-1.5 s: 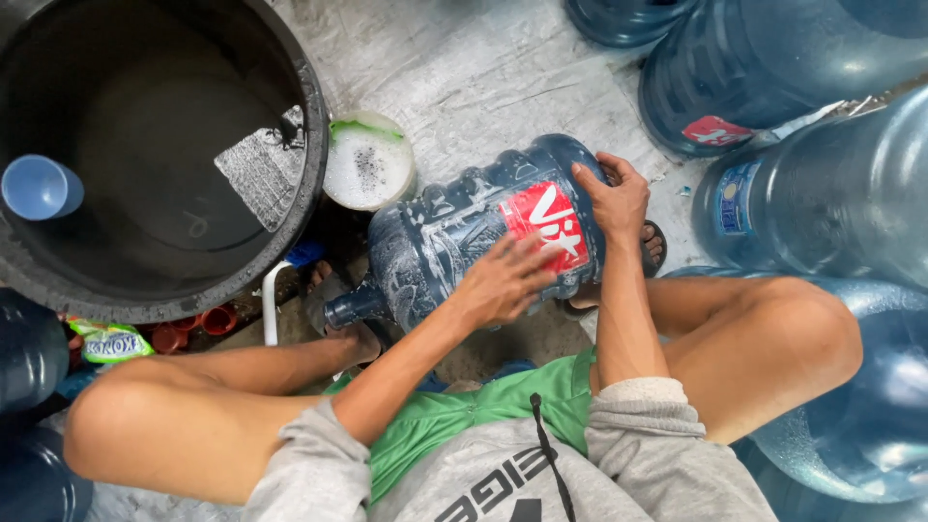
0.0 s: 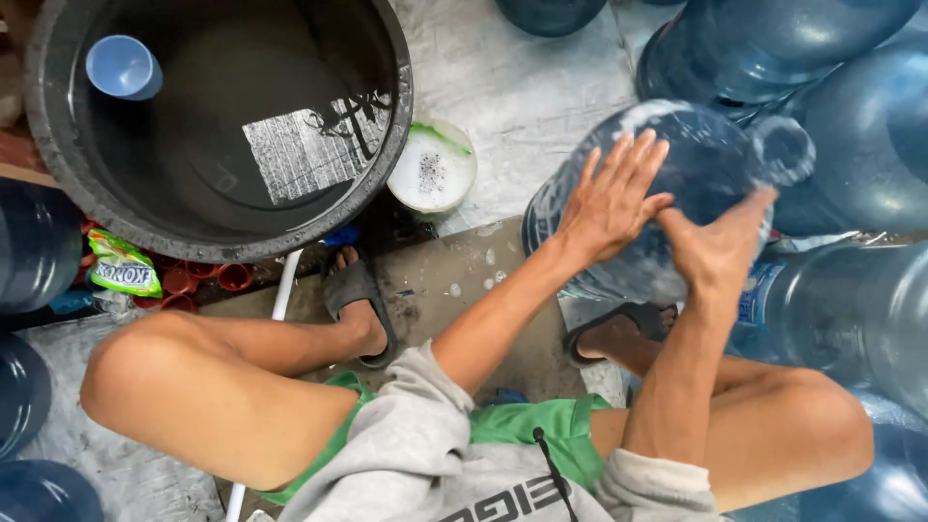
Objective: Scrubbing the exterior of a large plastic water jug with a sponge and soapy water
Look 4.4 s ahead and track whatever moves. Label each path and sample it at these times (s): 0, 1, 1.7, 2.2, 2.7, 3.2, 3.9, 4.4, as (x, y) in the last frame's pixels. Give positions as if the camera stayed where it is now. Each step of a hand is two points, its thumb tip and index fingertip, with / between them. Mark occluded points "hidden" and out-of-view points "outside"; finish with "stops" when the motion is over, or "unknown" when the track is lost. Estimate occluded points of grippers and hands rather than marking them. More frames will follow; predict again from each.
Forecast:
large blue water jug with red Vit label: (660, 203) (599, 233) (607, 217) (601, 199) (607, 179) (606, 185) (608, 179) (605, 187)
small black scrub brush with white bristles: hidden hidden (483, 212) (495, 176) (526, 210) (560, 248) (565, 245) (533, 224)
left hand: (667, 201)/(663, 145) (438, 195)/(417, 157) (484, 225)/(484, 178) (496, 195)/(498, 154) (556, 192)/(566, 159) (565, 261)/(584, 225) (571, 256)/(565, 210) (559, 221)/(565, 180)
right hand: (666, 206)/(771, 190) (742, 158)/(743, 166) (732, 167)/(710, 174) (610, 255)/(603, 261) (561, 226)/(628, 246) (566, 244)/(609, 264) stops

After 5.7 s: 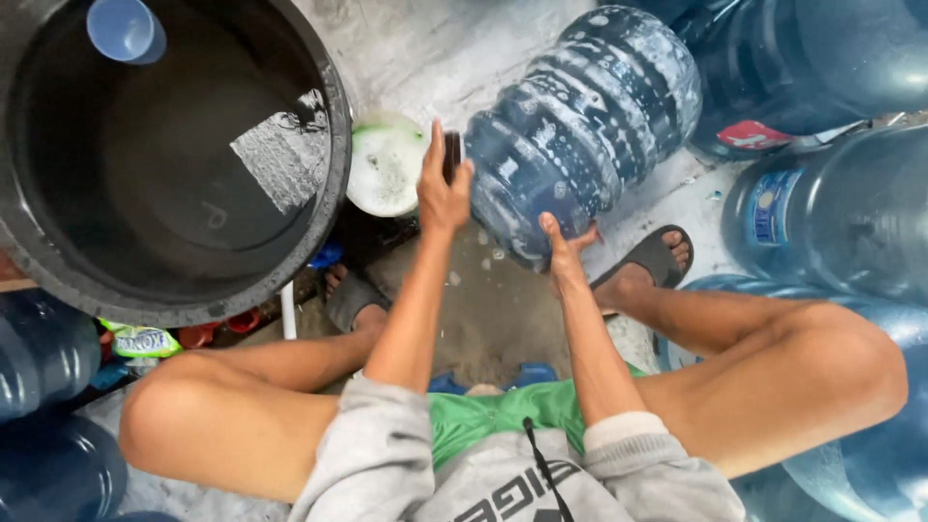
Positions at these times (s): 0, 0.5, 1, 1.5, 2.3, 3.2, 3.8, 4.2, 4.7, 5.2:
large blue water jug with red Vit label: (580, 130) (588, 147) (602, 146) (594, 141) (589, 148) (576, 146) (536, 160) (530, 154) (551, 160) (549, 159)
small black scrub brush with white bristles: (452, 155) (499, 217) (484, 170) (521, 223) (533, 235) (473, 194) (445, 210) (440, 205) (495, 221) (474, 235)
left hand: (466, 160)/(436, 118) (511, 236)/(505, 182) (496, 183)/(481, 143) (534, 237)/(520, 193) (550, 249)/(542, 193) (486, 208)/(463, 171) (459, 212)/(432, 180) (455, 203)/(427, 173) (503, 228)/(490, 198) (517, 249)/(517, 219)
right hand: (541, 209)/(592, 221) (592, 231)/(620, 230) (567, 188)/(647, 205) (571, 190)/(645, 205) (573, 194)/(648, 208) (577, 208)/(646, 193) (558, 206)/(610, 193) (546, 198)/(600, 188) (598, 204)/(625, 201) (537, 224)/(617, 185)

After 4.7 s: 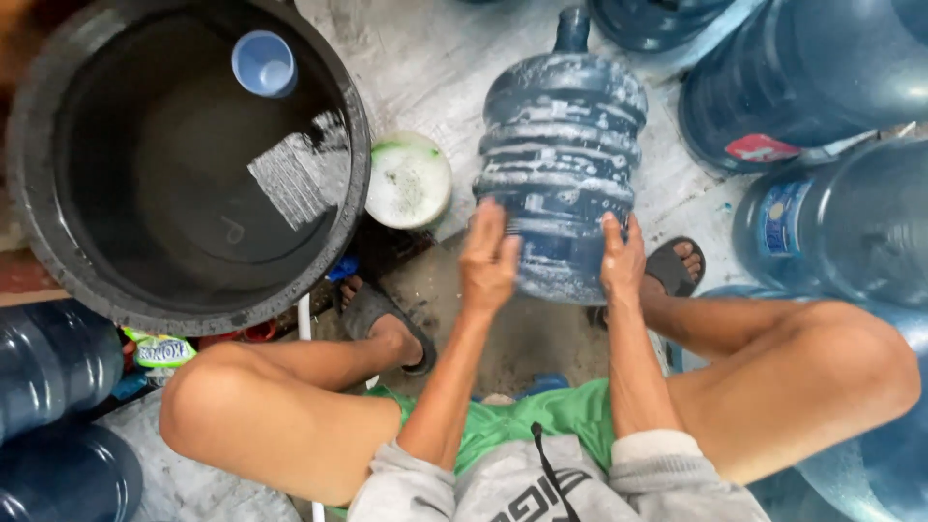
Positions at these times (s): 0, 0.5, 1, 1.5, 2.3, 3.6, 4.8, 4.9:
large blue water jug with red Vit label: (560, 174) (558, 172) (563, 175) (553, 177) (557, 172) (569, 180) (577, 159) (582, 160)
small black scrub brush with white bristles: (506, 232) (486, 246) (467, 259) (474, 277) (469, 266) (468, 268) (506, 258) (505, 251)
left hand: (515, 239)/(502, 210) (528, 259)/(529, 230) (468, 250)/(447, 231) (484, 282)/(454, 260) (475, 271)/(447, 250) (470, 258)/(462, 237) (524, 262)/(488, 228) (521, 259)/(497, 221)
right hand: (606, 216)/(633, 214) (548, 235)/(626, 197) (555, 233)/(638, 202) (545, 233)/(625, 203) (545, 232)/(622, 202) (606, 222)/(652, 223) (534, 223)/(615, 181) (541, 227)/(621, 184)

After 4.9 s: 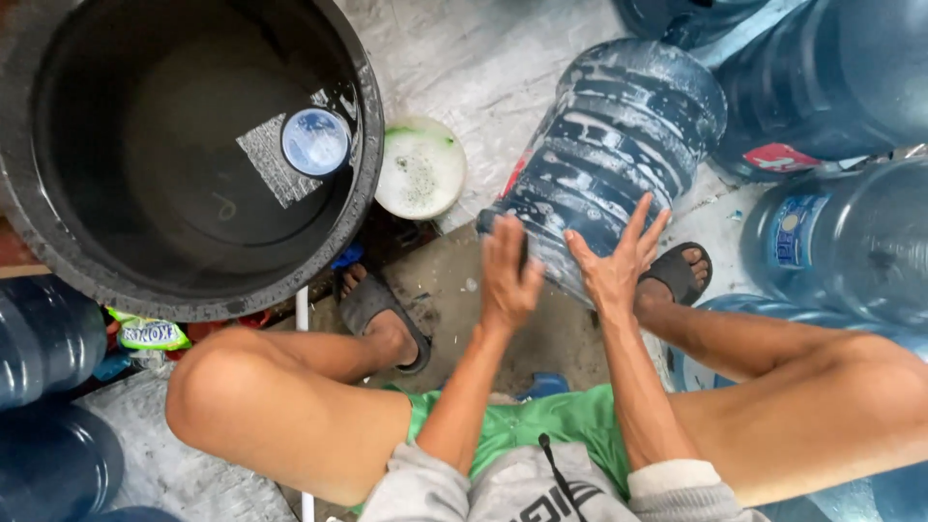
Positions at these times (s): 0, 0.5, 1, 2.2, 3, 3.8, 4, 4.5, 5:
large blue water jug with red Vit label: (612, 164) (598, 157) (595, 159) (580, 157) (564, 149) (593, 163) (603, 162) (621, 167) (590, 147)
small black scrub brush with white bristles: (523, 254) (474, 230) (523, 246) (499, 255) (532, 271) (461, 240) (476, 231) (508, 205) (557, 263)
left hand: (539, 263)/(517, 222) (483, 224)/(461, 196) (541, 257)/(528, 214) (513, 259)/(481, 223) (552, 276)/(525, 247) (468, 235)/(454, 208) (488, 240)/(467, 197) (513, 227)/(514, 187) (563, 276)/(560, 217)
right hand: (564, 232)/(651, 192) (557, 236)/(636, 183) (569, 243)/(649, 180) (544, 223)/(623, 178) (552, 227)/(603, 188) (614, 244)/(627, 255) (608, 250)/(606, 241) (654, 250)/(638, 259) (567, 215)/(657, 181)

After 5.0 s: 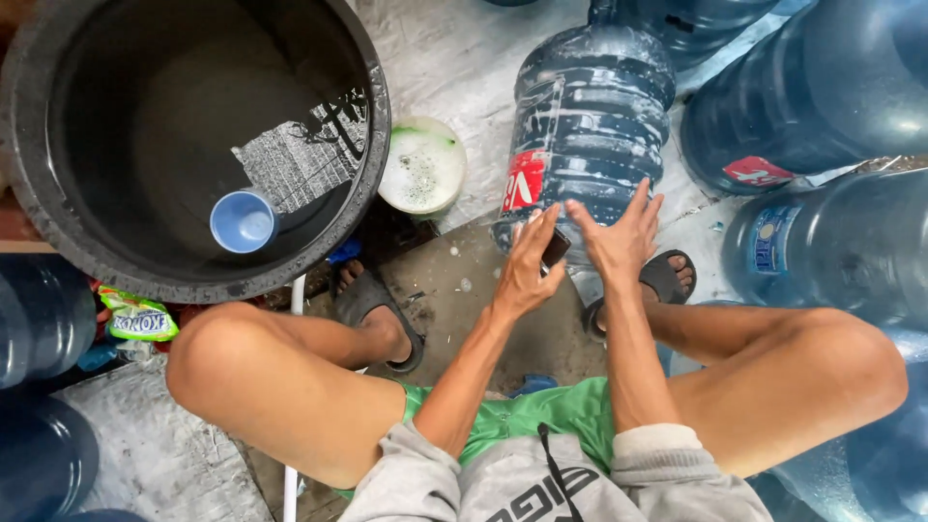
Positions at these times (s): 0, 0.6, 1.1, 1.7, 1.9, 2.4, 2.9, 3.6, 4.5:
large blue water jug with red Vit label: (586, 145) (599, 138) (598, 139) (598, 149) (598, 142) (642, 178) (678, 117) (655, 124) (652, 131)
small black scrub brush with white bristles: (554, 251) (505, 224) (503, 248) (499, 235) (497, 233) (475, 187) (510, 130) hidden hidden
left hand: (559, 265)/(558, 206) (508, 206)/(491, 190) (497, 238)/(479, 225) (506, 224)/(495, 202) (504, 219)/(488, 197) (512, 188)/(448, 128) (568, 139)/(492, 66) (691, 196)/(738, 122) (820, 43)/outside
right hand: (564, 207)/(647, 179) (596, 207)/(669, 181) (586, 208)/(662, 180) (669, 230)/(668, 221) (677, 227)/(675, 206) (741, 205)/(812, 113) (776, 119)/(832, 34) (791, 133)/(815, 80) (772, 149)/(809, 82)

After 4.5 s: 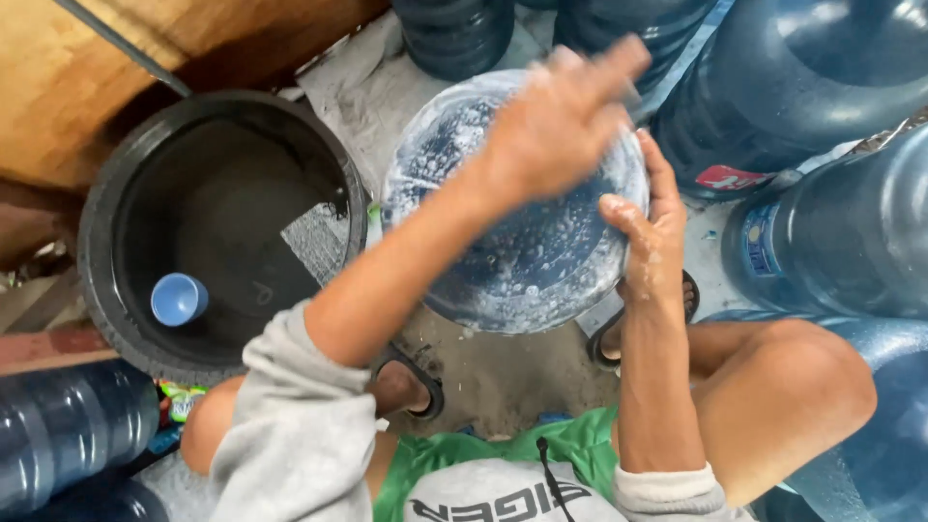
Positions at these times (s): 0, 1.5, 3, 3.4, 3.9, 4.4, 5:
large blue water jug with red Vit label: (515, 203) (546, 184) (539, 183) (531, 197) (577, 200) (555, 261) (513, 225)
small black scrub brush with white bristles: hidden (445, 264) (389, 240) (392, 280) (421, 321) (426, 329) (431, 338)
left hand: (628, 107)/(651, 49) (487, 246)/(505, 176) (396, 203)/(381, 194) (394, 249)/(406, 252) (436, 307)/(423, 289) (443, 274)/(482, 274) (306, 141)/(365, 104)
right hand: (608, 202)/(638, 135) (625, 193)/(680, 147) (638, 185)/(679, 142) (626, 195)/(659, 148) (714, 222)/(712, 207) (622, 263)/(640, 179) (687, 365)/(698, 261)

